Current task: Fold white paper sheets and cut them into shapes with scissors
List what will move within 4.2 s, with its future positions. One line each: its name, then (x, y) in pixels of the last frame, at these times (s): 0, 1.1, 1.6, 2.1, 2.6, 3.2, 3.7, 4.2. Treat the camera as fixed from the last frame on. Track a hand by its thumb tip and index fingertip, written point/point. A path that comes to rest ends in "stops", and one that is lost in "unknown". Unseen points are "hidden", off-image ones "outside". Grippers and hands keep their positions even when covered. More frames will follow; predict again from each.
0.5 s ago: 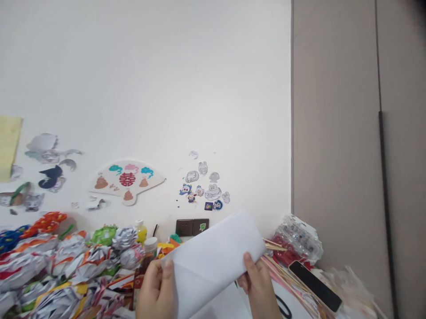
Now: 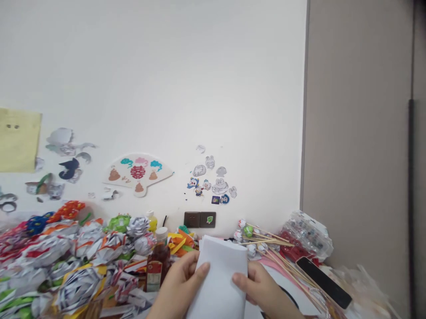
white paper sheet: (221, 279) (221, 288) (221, 289) (223, 292) (210, 286) (194, 285) (230, 252) (229, 244)
left hand: (211, 262)/(209, 268) (212, 257)/(218, 258) (210, 254)/(210, 270) (209, 257)/(207, 275) (195, 249)/(197, 257) (170, 243)/(170, 259) (224, 279)/(216, 288) (224, 272)/(217, 281)
right hand: (234, 272)/(228, 279) (236, 260)/(229, 256) (239, 257)/(231, 253) (242, 252)/(231, 256) (226, 270)/(217, 267) (213, 279)/(211, 288) (244, 250)/(240, 248) (245, 250)/(240, 241)

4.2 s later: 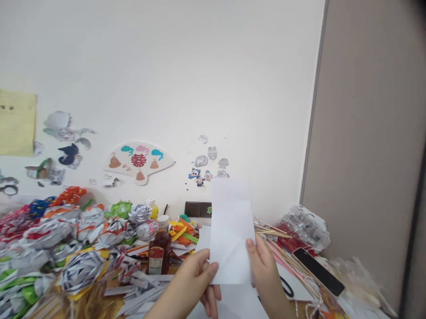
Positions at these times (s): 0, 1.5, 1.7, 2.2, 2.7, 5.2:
white paper sheet: (231, 234) (223, 218) (226, 227) (228, 237) (230, 247) (226, 273)
left hand: (226, 260)/(218, 268) (208, 239)/(206, 255) (212, 243)/(208, 260) (214, 247)/(216, 258) (212, 256)/(213, 272) (203, 285)/(208, 279)
right hand: (247, 240)/(241, 231) (235, 251)/(230, 254) (237, 248)/(235, 263) (245, 242)/(243, 260) (250, 238)/(248, 253) (269, 228)/(261, 229)

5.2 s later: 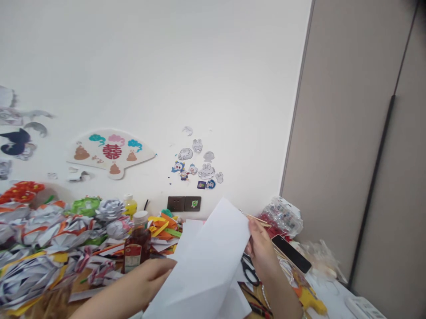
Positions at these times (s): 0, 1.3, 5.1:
white paper sheet: (205, 266) (191, 244) (206, 232)
black-handled scissors: (249, 268) hidden (219, 290)
left hand: (180, 280)/(186, 274) (167, 238)/(169, 242) (184, 236)/(186, 232)
right hand: (249, 220)/(241, 221) (226, 235)/(221, 225) (220, 306)/(200, 313)

